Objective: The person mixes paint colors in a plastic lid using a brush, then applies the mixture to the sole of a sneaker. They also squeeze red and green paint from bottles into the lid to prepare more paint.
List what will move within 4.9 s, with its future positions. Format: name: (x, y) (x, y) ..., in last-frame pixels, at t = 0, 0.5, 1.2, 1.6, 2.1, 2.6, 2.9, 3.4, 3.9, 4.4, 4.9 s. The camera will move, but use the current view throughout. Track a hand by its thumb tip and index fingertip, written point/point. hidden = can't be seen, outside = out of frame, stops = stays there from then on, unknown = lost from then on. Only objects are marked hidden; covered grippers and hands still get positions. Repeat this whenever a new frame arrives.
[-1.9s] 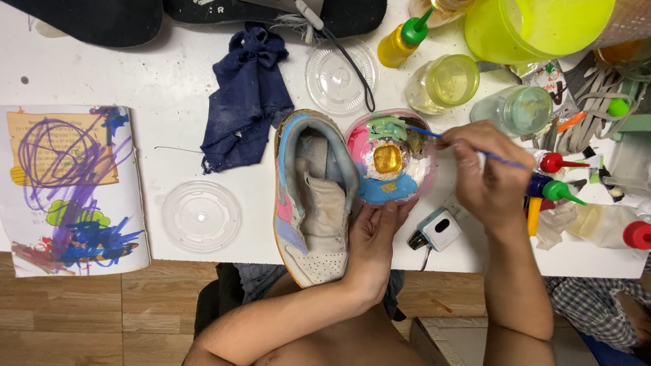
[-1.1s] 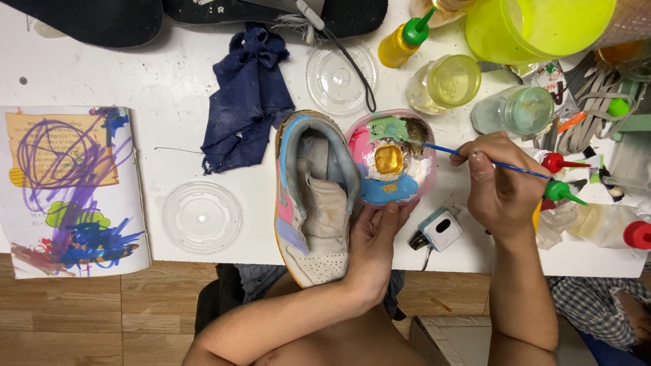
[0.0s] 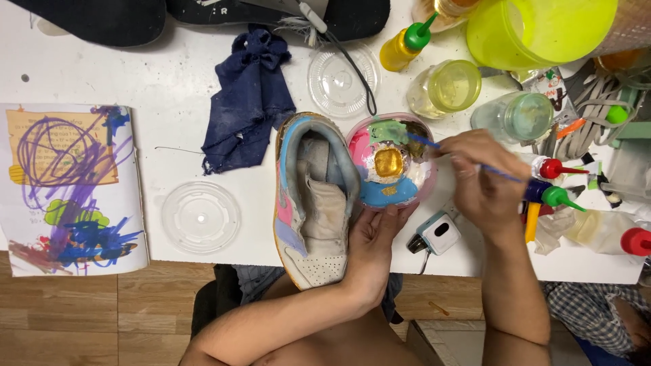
thin blue paintbrush: (457, 157) (457, 159) (458, 159) (452, 163) (467, 156) (442, 166) (453, 157) (451, 166) (441, 167) (460, 154) (450, 165)
right hand: (459, 153)/(449, 151) (454, 157)/(444, 154) (463, 154)/(451, 153) (460, 158)/(448, 156) (455, 160)/(446, 155) (452, 163)/(441, 165) (449, 164)/(437, 162) (451, 162)/(444, 160) (442, 167)/(435, 164) (455, 163)/(445, 164) (457, 164)/(448, 160)

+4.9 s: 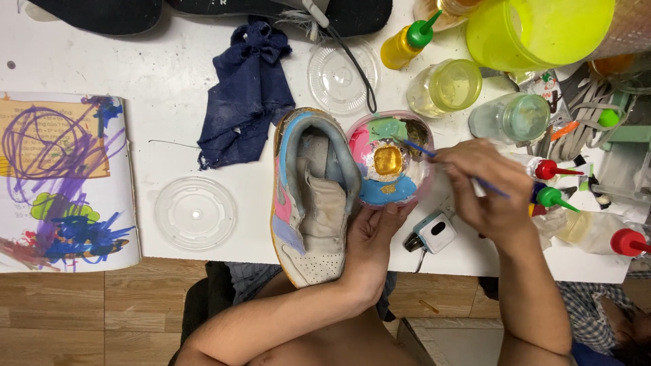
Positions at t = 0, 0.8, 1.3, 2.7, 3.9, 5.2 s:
thin blue paintbrush: (450, 165) (453, 164) (473, 154) (467, 138) (473, 126) (463, 132)
right hand: (457, 164)/(448, 159) (462, 166)/(454, 159) (469, 155)/(458, 150) (474, 129)/(461, 131) (469, 118)/(457, 122) (467, 121)/(456, 125)

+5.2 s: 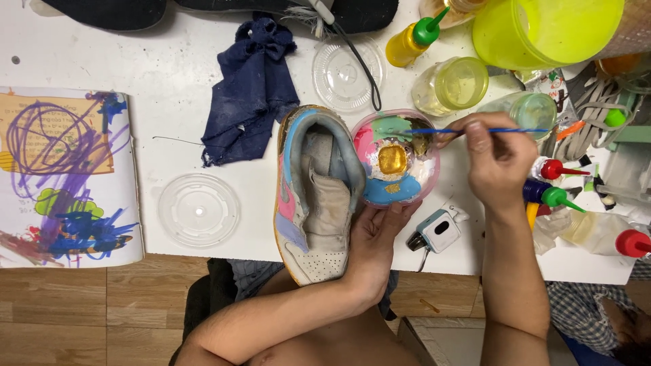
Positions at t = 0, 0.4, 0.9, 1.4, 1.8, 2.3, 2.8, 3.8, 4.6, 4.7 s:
thin blue paintbrush: (469, 131) (469, 132) (473, 127) (477, 129) (483, 129) (465, 135) (485, 129) (481, 130) (481, 134) (477, 135)
right hand: (473, 119)/(461, 124) (474, 121)/(462, 125) (468, 123)/(457, 126) (478, 120)/(465, 123) (479, 122)/(469, 124) (476, 123)/(465, 126) (477, 126)/(465, 128) (477, 126)/(465, 127) (480, 130)/(470, 130) (484, 128)/(473, 129)

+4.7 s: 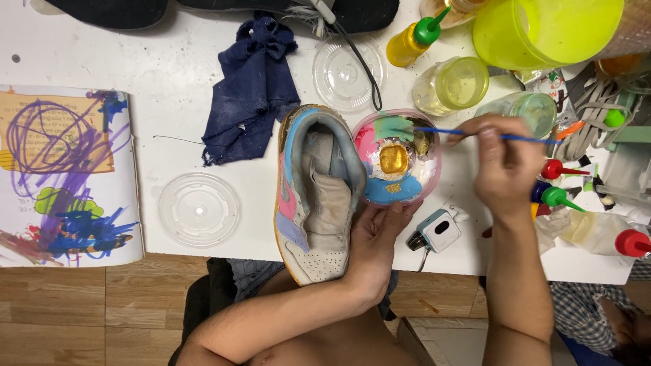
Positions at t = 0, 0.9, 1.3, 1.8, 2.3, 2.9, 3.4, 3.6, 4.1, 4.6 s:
thin blue paintbrush: (478, 134) (460, 141) (465, 142) (456, 148) (476, 142) (469, 145) (482, 137) (478, 140) (483, 137) (491, 141)
right hand: (485, 128)/(473, 128) (470, 133)/(462, 130) (469, 137)/(460, 133) (459, 144)/(452, 140) (469, 139)/(460, 136) (465, 144)/(457, 139) (474, 136)/(466, 135) (471, 138)/(462, 138) (477, 135)/(468, 137) (484, 136)/(473, 138)

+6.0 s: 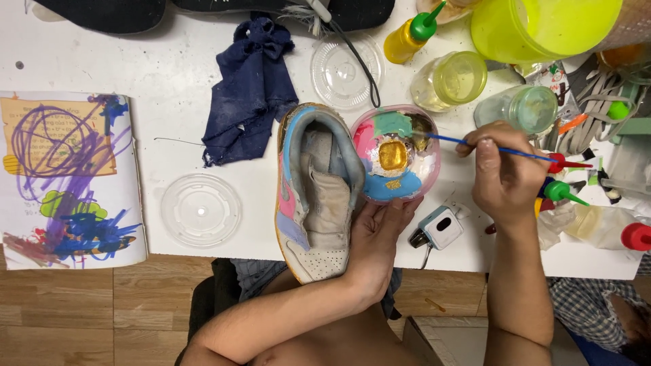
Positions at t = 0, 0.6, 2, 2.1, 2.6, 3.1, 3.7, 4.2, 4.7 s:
thin blue paintbrush: (482, 146) (478, 146) (477, 132) (469, 140) (469, 136) (446, 143) (451, 149) (437, 151) (452, 141)
right hand: (490, 138)/(481, 138) (487, 138)/(478, 138) (479, 129)/(468, 129) (471, 133)/(463, 131) (467, 132)/(459, 130) (449, 140)/(442, 134) (449, 142)/(440, 139) (440, 147)/(429, 145) (446, 139)/(438, 140)

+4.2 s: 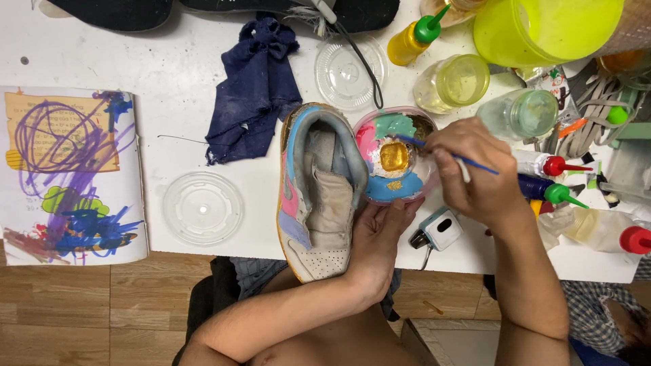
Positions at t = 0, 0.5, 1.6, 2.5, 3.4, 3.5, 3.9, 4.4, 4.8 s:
thin blue paintbrush: (440, 153) (455, 143) (464, 146) (479, 147) (446, 148) (441, 149) (439, 158) (469, 150) (478, 148)
right hand: (444, 148)/(432, 146) (450, 141)/(441, 141) (451, 142)/(443, 142) (463, 142)/(454, 143) (446, 146)/(437, 142) (442, 149)/(434, 145) (440, 154)/(435, 155) (454, 144)/(448, 147) (470, 143)/(462, 142)

